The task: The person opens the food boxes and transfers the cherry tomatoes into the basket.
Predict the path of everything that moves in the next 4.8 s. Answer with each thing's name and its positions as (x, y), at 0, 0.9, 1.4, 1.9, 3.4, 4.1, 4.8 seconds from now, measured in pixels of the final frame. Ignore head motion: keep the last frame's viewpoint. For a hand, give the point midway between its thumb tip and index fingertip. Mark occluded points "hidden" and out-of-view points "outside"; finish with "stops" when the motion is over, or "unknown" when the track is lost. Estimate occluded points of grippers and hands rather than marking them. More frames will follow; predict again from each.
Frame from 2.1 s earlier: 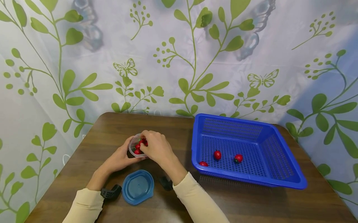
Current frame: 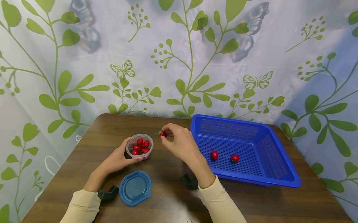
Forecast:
red cherry tomato: (163, 134) (180, 131) (188, 133) (200, 130) (222, 129) (226, 131) (219, 136)
right hand: (164, 135) (181, 132) (189, 133) (200, 130) (224, 130) (226, 133) (226, 132)

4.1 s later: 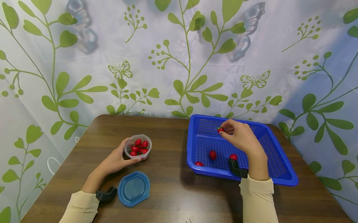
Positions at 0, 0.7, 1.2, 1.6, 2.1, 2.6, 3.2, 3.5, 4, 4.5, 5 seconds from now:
red cherry tomato: (222, 131) (215, 135) stops
right hand: (224, 132) (224, 132) (223, 132) (217, 130) (200, 131) (179, 134) (165, 133) (160, 132) (154, 131) (148, 135) (142, 140)

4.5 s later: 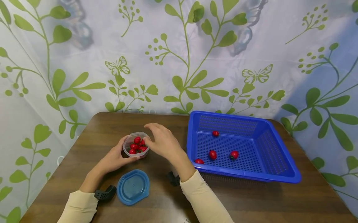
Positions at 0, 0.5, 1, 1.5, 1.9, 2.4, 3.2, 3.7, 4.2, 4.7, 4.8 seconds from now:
red cherry tomato: (138, 140) (138, 140) (138, 140) (138, 140) (138, 140) (131, 142) (129, 143) (130, 143) (131, 138) (133, 133) (134, 132)
right hand: (146, 133) (141, 138) (138, 141) (138, 141) (137, 142) (134, 143) (131, 144) (131, 144) (132, 139) (134, 135) (136, 134)

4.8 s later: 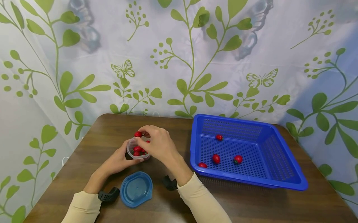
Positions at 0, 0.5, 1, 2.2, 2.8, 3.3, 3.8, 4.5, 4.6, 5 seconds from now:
red cherry tomato: (138, 134) (145, 132) (156, 131) (184, 130) (202, 130) (216, 134) (219, 139) (213, 143) stops
right hand: (140, 136) (147, 134) (158, 133) (185, 132) (205, 133) (218, 137) (223, 139) (221, 132) (220, 132) (211, 130)

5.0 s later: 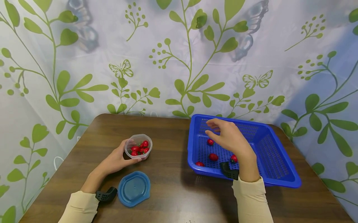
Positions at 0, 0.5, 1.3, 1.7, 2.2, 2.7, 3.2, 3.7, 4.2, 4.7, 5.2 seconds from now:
right hand: (209, 129) (199, 129) (179, 131) (170, 132) (157, 136) (145, 142) (140, 146) (136, 151) (133, 152) stops

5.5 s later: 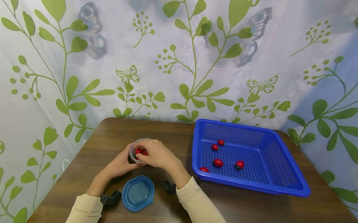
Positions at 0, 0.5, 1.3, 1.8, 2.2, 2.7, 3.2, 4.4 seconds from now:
red cherry tomato: (144, 151) (147, 148) (151, 146) (159, 141) (165, 139) (172, 136) (182, 134) (215, 132)
right hand: (138, 153) (140, 150) (149, 146) (158, 144) (164, 141) (172, 139) (182, 137) (216, 134)

